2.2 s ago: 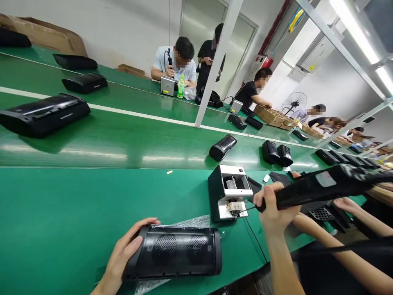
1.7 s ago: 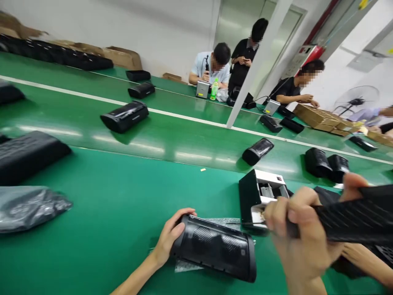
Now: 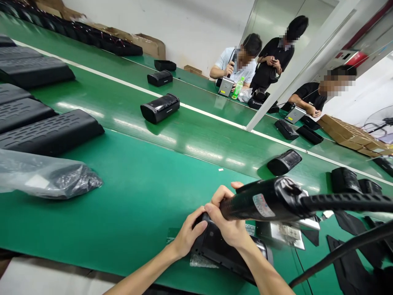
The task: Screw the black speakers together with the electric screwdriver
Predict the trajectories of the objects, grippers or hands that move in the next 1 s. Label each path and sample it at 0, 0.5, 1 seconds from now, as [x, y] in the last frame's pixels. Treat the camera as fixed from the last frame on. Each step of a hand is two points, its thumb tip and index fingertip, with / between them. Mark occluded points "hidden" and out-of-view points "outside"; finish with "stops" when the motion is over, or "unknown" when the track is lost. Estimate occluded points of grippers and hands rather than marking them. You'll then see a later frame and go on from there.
black electric screwdriver: [258, 202] [248, 193] outside
black speaker: [230, 250] [229, 252] [226, 241]
left hand: [207, 220]/[215, 214] [206, 218]/[211, 211] [227, 274]/[255, 243]
right hand: [208, 203]/[217, 211] [217, 211]/[222, 203] outside

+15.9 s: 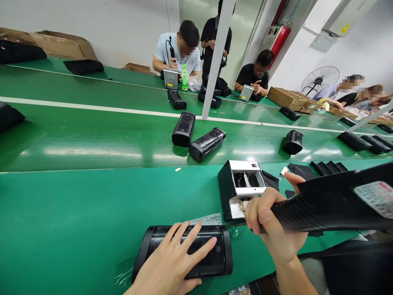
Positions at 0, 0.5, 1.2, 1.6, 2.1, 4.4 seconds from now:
black electric screwdriver: [335, 203] [345, 199] [357, 194] [344, 192] [323, 224] hidden
black speaker: [183, 252] [184, 256] [180, 252] [182, 251] [185, 252] [195, 249]
left hand: [188, 279]/[216, 240] [192, 285]/[217, 241] [187, 272]/[215, 241] [187, 271]/[214, 243] [207, 282]/[213, 247] [171, 270]/[161, 221]

